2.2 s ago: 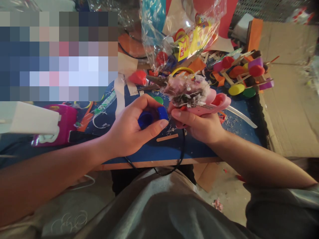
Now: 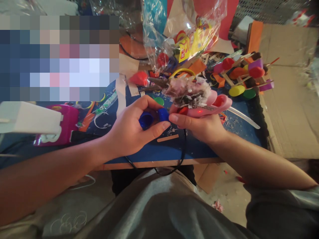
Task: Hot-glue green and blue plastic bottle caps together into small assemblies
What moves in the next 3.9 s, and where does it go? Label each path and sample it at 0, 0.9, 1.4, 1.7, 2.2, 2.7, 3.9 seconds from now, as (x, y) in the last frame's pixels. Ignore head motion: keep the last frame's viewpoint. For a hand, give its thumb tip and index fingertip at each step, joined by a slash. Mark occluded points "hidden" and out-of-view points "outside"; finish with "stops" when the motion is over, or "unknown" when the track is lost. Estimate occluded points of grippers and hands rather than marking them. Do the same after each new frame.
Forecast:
blue bottle cap: (146, 120) (146, 121) (147, 124) (148, 123) (147, 122) (149, 125) (149, 127)
blue bottle cap: (163, 115) (164, 114) (164, 118) (164, 118) (165, 118) (165, 121) (165, 123)
left hand: (172, 125)/(158, 114) (173, 124)/(161, 115) (171, 128)/(162, 118) (170, 126)/(162, 118) (171, 127)/(162, 118) (171, 128)/(162, 121) (172, 129)/(165, 120)

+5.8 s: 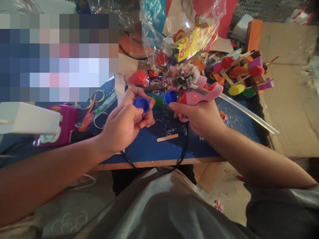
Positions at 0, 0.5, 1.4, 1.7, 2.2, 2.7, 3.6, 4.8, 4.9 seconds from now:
pink hot glue gun: (192, 88) (189, 90) (195, 87) (193, 91) (196, 91) (195, 91) (196, 95) stops
blue bottle cap: (141, 105) (140, 100) (144, 103) (144, 97) (135, 99) (142, 108) (149, 90) (150, 92) (150, 92)
blue bottle cap: (171, 98) (170, 98) (165, 104) stops
left hand: (147, 116)/(143, 98) (146, 113)/(146, 94) (156, 103)/(156, 101) (146, 92)/(154, 89) (154, 88)/(145, 100) (146, 90)/(152, 104) (160, 97)/(144, 82) (158, 114)/(146, 84) (158, 115)/(146, 85)
right hand: (164, 104)/(176, 108) (164, 104)/(182, 112) (167, 98)/(182, 109) (172, 103)/(184, 118) (174, 102)/(183, 116) (174, 101)/(182, 118) (173, 108)/(176, 109) (175, 115)/(172, 106) (174, 114)/(171, 104)

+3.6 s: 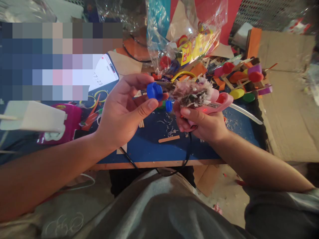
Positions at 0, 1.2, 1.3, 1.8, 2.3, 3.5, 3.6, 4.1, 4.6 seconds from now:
left hand: (166, 99)/(150, 84) (163, 115)/(153, 86) (163, 115)/(153, 87) (164, 114)/(153, 87) (162, 116)/(151, 87) (164, 115)/(150, 87) (163, 115)/(149, 86) (162, 114)/(149, 85) (159, 112)/(147, 83)
right hand: (178, 110)/(179, 111) (179, 116)/(175, 108) (178, 116)/(174, 106) (177, 116)/(173, 108) (176, 116)/(173, 103) (176, 117)/(179, 111) (175, 118)/(178, 111) (175, 118)/(176, 110) (176, 119)/(174, 109)

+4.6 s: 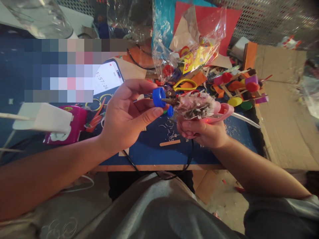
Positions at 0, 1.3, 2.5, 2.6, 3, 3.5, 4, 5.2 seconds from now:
blue bottle cap: (159, 97) (157, 94) (154, 90) (153, 90) (153, 89) (152, 90) (153, 91) (154, 94)
left hand: (163, 117)/(153, 90) (164, 106)/(153, 89) (154, 102)/(149, 85) (157, 100)/(149, 86) (150, 97)/(149, 84) (150, 86)/(150, 86) (148, 90)/(152, 94) (149, 90)/(153, 98)
right hand: (178, 124)/(177, 114) (178, 125)/(178, 118) (180, 124)/(175, 113) (180, 125)/(174, 112) (179, 125)/(175, 112) (179, 125)/(179, 118) (178, 123)/(183, 124) (179, 122)/(184, 118)

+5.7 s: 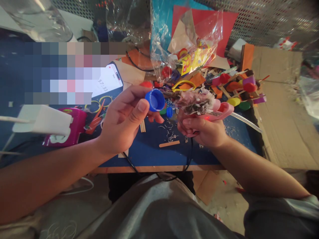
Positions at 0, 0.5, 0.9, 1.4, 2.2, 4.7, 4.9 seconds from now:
pink hot glue gun: (200, 106) (200, 107) (200, 106) (200, 107) (200, 108) (197, 95) (199, 94)
blue bottle cap: (155, 100) (156, 103) (155, 100) (152, 97) (154, 100) (150, 92) (159, 101)
blue bottle cap: (169, 112) (169, 112) (169, 112) (169, 112) (169, 112) (175, 105) (176, 105)
left hand: (145, 100)/(155, 101) (149, 103)/(159, 102) (141, 98)/(156, 99) (150, 95)/(152, 96) (149, 94)/(155, 99) (153, 100)/(146, 85) (161, 109)/(155, 94)
right hand: (178, 123)/(187, 123) (176, 123)/(189, 126) (176, 123)/(190, 128) (178, 125)/(185, 122) (178, 125)/(189, 128) (171, 109)/(177, 105) unknown

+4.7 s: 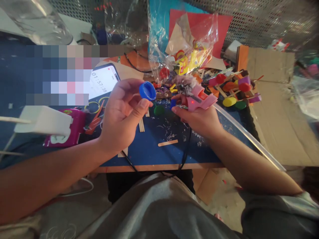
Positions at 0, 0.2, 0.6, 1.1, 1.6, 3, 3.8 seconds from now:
pink hot glue gun: (193, 94) (195, 93) (201, 91) (193, 98) (204, 91) (200, 104) (200, 105)
blue bottle cap: (148, 92) (157, 100) (158, 100) (159, 101) (162, 106) (167, 116) (167, 116)
blue bottle cap: (173, 104) (174, 104) (177, 104) (171, 109) (180, 103) (174, 115) (174, 115)
left hand: (150, 100)/(143, 85) (158, 108)/(152, 93) (160, 106)/(153, 95) (160, 106)/(153, 95) (163, 112)/(158, 100) (169, 126)/(166, 113) (170, 129)/(169, 115)

